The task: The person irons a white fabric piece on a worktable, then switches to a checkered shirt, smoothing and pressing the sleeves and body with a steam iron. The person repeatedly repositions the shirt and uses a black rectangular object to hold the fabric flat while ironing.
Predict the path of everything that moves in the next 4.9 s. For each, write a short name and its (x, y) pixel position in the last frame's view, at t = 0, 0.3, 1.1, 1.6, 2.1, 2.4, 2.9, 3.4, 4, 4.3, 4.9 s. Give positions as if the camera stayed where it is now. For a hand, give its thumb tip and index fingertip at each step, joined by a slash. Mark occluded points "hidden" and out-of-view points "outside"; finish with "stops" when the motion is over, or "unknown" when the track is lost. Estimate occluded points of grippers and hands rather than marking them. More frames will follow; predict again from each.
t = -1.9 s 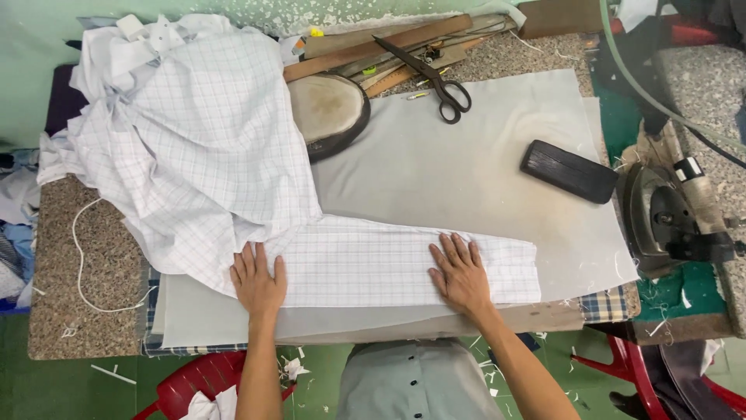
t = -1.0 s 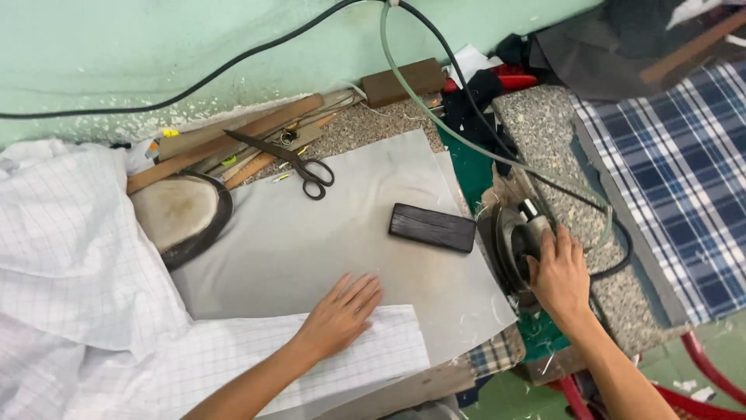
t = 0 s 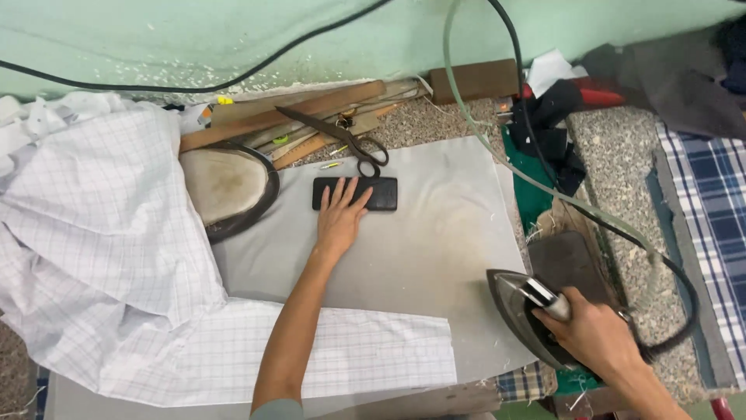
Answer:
steam iron: (545, 317) (471, 275) (471, 239) (476, 237) (476, 237) (476, 237) (476, 237) (471, 235) (501, 295) (510, 308) (498, 303)
left hand: (361, 211)/(369, 191) (369, 305)/(359, 276) (482, 382)/(450, 349) (434, 347)/(400, 323) (427, 345)/(403, 320) (427, 343)/(402, 319) (460, 338)/(433, 307) (465, 343)/(439, 310) (470, 347)/(440, 312) (467, 342)/(438, 309) (452, 335)/(432, 310)
right hand: (538, 313)/(561, 315) (471, 277)/(483, 258) (454, 236)/(464, 214) (456, 334)/(449, 329) (427, 337)/(421, 316) (437, 329)/(430, 308) (448, 331)/(442, 310) (465, 235)/(470, 206) (490, 305)/(492, 278) (500, 321)/(503, 294) (495, 321)/(491, 298)

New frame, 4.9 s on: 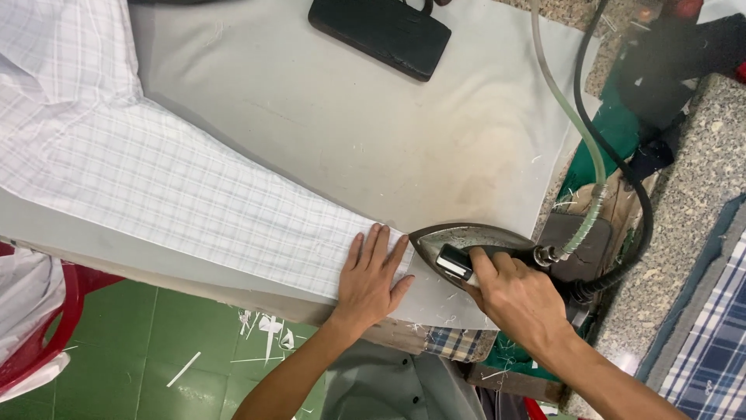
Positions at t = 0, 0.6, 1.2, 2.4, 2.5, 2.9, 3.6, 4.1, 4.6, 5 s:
steam iron: (478, 259) (471, 255) (460, 246) (465, 252) (461, 250) (462, 249) (436, 238) (423, 229) (410, 225) (441, 237)
left hand: (414, 274)/(404, 236) (404, 272)/(396, 234) (365, 256)/(343, 223) (391, 264)/(378, 226) (384, 264)/(373, 228) (385, 264)/(373, 227) (357, 253)/(343, 217) (346, 246)/(335, 211) (286, 210)/(255, 181) (351, 249)/(337, 211)
right hand: (470, 281)/(481, 254) (469, 279)/(470, 248) (458, 273)/(456, 243) (460, 278)/(465, 245) (455, 279)/(461, 244) (454, 276)/(461, 243) (411, 266)/(416, 228) (383, 250)/(408, 220) (365, 242)/(399, 223) (416, 256)/(434, 234)

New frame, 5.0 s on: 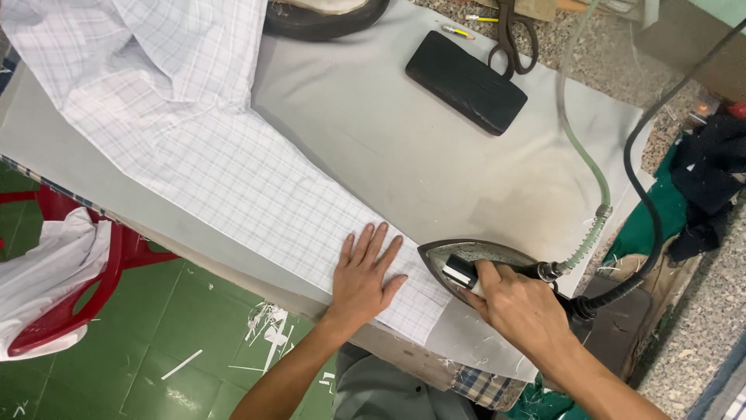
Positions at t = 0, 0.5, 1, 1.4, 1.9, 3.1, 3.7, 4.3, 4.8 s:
steam iron: (485, 279) (488, 282) (480, 273) (457, 259) (462, 267) (468, 269) (467, 266) (436, 249) (437, 250)
left hand: (406, 274)/(399, 237) (405, 273)/(397, 235) (404, 272)/(397, 235) (316, 203)/(313, 171) (290, 257)/(288, 240) (392, 264)/(388, 227) (392, 262)/(390, 227) (300, 189)/(302, 162) (310, 184)/(309, 172)
right hand: (466, 292)/(487, 274) (535, 346)/(517, 303) (454, 295)/(472, 255) (427, 272)/(452, 248) (510, 316)/(486, 286) (449, 289)/(464, 255) (448, 282)/(464, 253) (414, 257)/(436, 236) (419, 261)/(427, 225)

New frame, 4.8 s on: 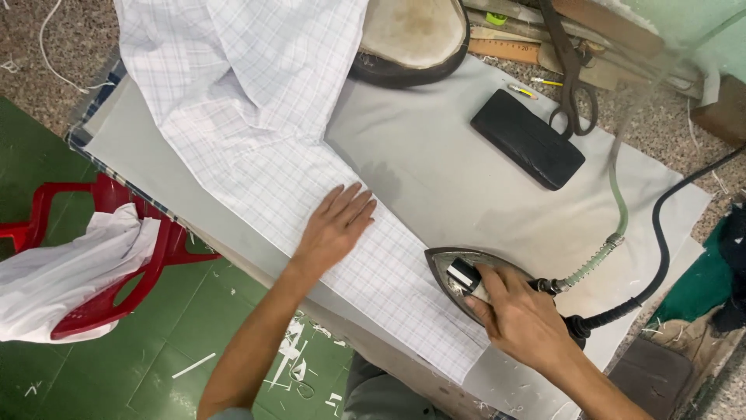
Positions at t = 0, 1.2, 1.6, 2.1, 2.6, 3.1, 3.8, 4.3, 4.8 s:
steam iron: (487, 291) (487, 288) (498, 300) (505, 309) (478, 280) (472, 275) (450, 253) (438, 244) (414, 217)
left hand: (372, 214)/(372, 203) (401, 265)/(402, 249) (431, 288)/(427, 252) (430, 286)/(428, 253) (407, 265)/(405, 233) (405, 259)/(406, 228) (385, 236)/(386, 207) (367, 219)/(366, 185) (348, 195)/(351, 168)
right hand: (470, 300)/(478, 266) (460, 300)/(477, 269) (482, 310)/(501, 298) (492, 321)/(512, 304) (452, 289)/(478, 276) (450, 284)/(473, 267) (430, 263)/(452, 250) (418, 254)/(440, 240) (396, 224)/(415, 214)

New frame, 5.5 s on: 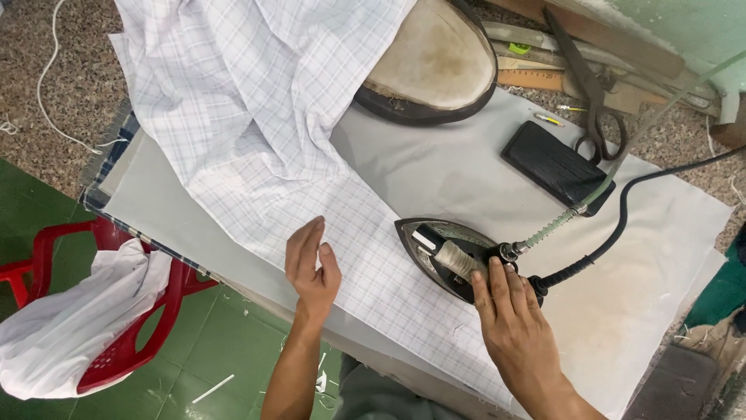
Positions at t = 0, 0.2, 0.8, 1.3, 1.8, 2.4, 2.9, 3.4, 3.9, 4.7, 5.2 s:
steam iron: (457, 260) (455, 257) (530, 328) (505, 304) (473, 269) (486, 284) (451, 253) (447, 249) (430, 227) (428, 228) (405, 205)
left hand: (328, 246)/(327, 226) (375, 263)/(373, 241) (432, 285)/(429, 245) (421, 271)/(420, 236) (404, 259)/(398, 224) (405, 260)/(401, 225) (392, 242)/(388, 210) (380, 230)/(378, 199) (361, 217)/(361, 185) (363, 212)/(359, 177) (363, 220)/(355, 175)
right hand: (486, 301)/(477, 271) (435, 278)/(451, 239) (502, 338)/(531, 315) (482, 307)/(511, 300) (447, 281)/(463, 245) (462, 295)/(482, 266) (430, 260)/(453, 242) (422, 255)/(445, 233) (408, 237)/(424, 210) (404, 236)/(422, 208) (380, 211)/(410, 205)

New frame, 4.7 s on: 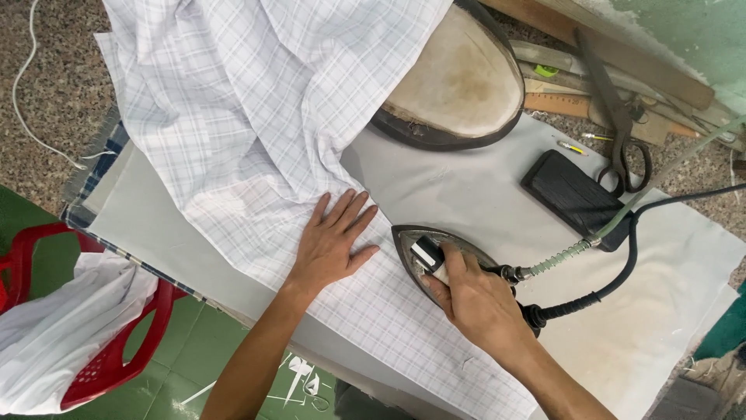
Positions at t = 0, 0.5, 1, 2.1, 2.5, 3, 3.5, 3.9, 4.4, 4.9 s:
steam iron: (451, 270) (427, 244) (420, 244) (425, 254) (421, 258) (423, 260) (385, 326) (340, 270) (393, 234) (397, 230)
black rectangular block: (577, 199) (577, 199) (577, 199) (590, 244) (578, 294) (573, 294) (573, 294) (573, 294) (573, 294) (583, 300)
left hand: (379, 245)/(376, 208) (378, 252)/(371, 204) (303, 306)/(277, 276) (573, 289)/(568, 250) (595, 303)/(605, 288) (416, 336)/(397, 309) (316, 309)/(276, 285) (332, 310)/(278, 285) (359, 281)/(307, 259) (541, 346)/(529, 328)
right hand: (426, 279)/(443, 246) (399, 248)/(432, 244) (386, 231)/(419, 226) (389, 234)/(417, 228) (385, 240)/(415, 230) (386, 244)/(416, 230) (345, 345)/(368, 313) (307, 288)/(326, 262) (361, 243)/(383, 221) (356, 240)/(384, 213)

